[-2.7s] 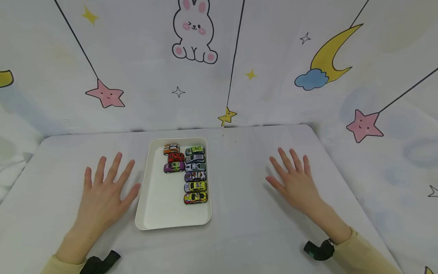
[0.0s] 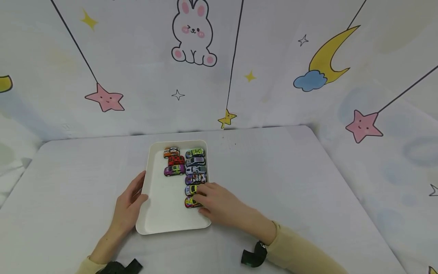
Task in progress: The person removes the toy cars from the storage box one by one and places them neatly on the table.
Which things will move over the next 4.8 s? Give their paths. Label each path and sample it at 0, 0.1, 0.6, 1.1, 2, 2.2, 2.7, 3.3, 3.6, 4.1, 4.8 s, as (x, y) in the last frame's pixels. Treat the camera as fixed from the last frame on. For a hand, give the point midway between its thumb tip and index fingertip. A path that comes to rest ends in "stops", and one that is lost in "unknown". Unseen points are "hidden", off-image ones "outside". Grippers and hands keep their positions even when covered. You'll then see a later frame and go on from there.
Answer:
yellow toy car with red trim: (195, 202) (195, 202) (195, 204) (194, 204) (198, 179) (205, 174) (222, 163) (230, 162) (230, 161) stops
right hand: (197, 206) (197, 204) (199, 205) (197, 204) (209, 180) (216, 174) (229, 163) (235, 163) (235, 161) (235, 158) (234, 157)

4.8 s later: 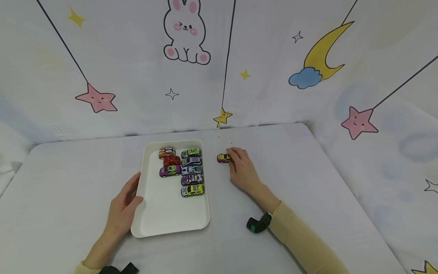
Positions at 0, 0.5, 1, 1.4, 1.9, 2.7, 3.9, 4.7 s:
right hand: (230, 156) (230, 157) (210, 177) (197, 196) (194, 201) (193, 201) (196, 191) (195, 193)

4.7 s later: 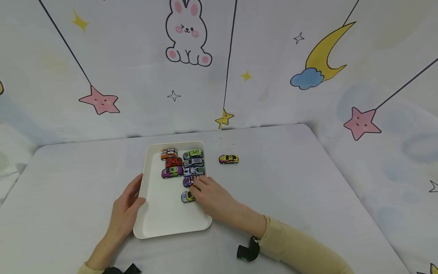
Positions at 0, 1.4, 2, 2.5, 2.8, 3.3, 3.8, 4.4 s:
yellow toy car with pale blue front: (191, 196) (192, 187) (213, 175) (224, 174) (226, 175) (228, 172) (228, 169) (227, 166)
right hand: (197, 194) (196, 188) (216, 176) (228, 174) (230, 174) (232, 172) (233, 169) (230, 167)

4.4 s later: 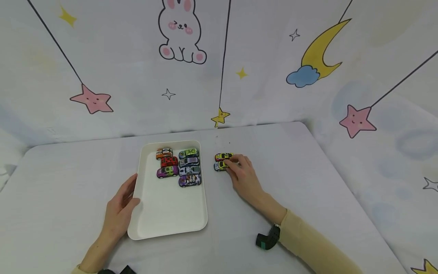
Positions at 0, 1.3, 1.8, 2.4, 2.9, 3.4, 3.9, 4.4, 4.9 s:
purple and white toy car: (190, 180) (190, 180) (190, 180) (190, 180) (188, 182) (188, 183) (187, 186) (184, 184) (194, 172)
right hand: (226, 166) (229, 165) (219, 171) (189, 187) (188, 183) (189, 182) (189, 185) (186, 185) (196, 175)

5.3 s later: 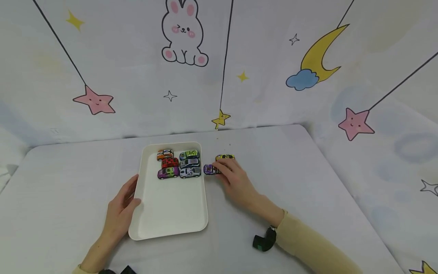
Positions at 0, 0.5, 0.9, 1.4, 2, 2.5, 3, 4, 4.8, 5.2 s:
purple and white toy car: (214, 169) (224, 175) (226, 175) stops
right hand: (216, 171) (226, 176) (229, 176) (230, 176) (231, 175) (231, 175) (219, 169) (191, 172) (193, 173) (193, 176)

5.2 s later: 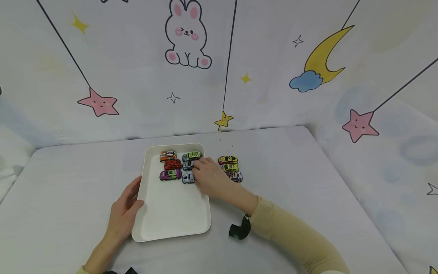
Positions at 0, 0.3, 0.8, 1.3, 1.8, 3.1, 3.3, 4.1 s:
pale blue-white toy car: (191, 177) (191, 179) (192, 175) (212, 166) (235, 156) (246, 158) stops
right hand: (196, 178) (195, 179) (196, 175) (216, 168) (239, 158) (250, 158) stops

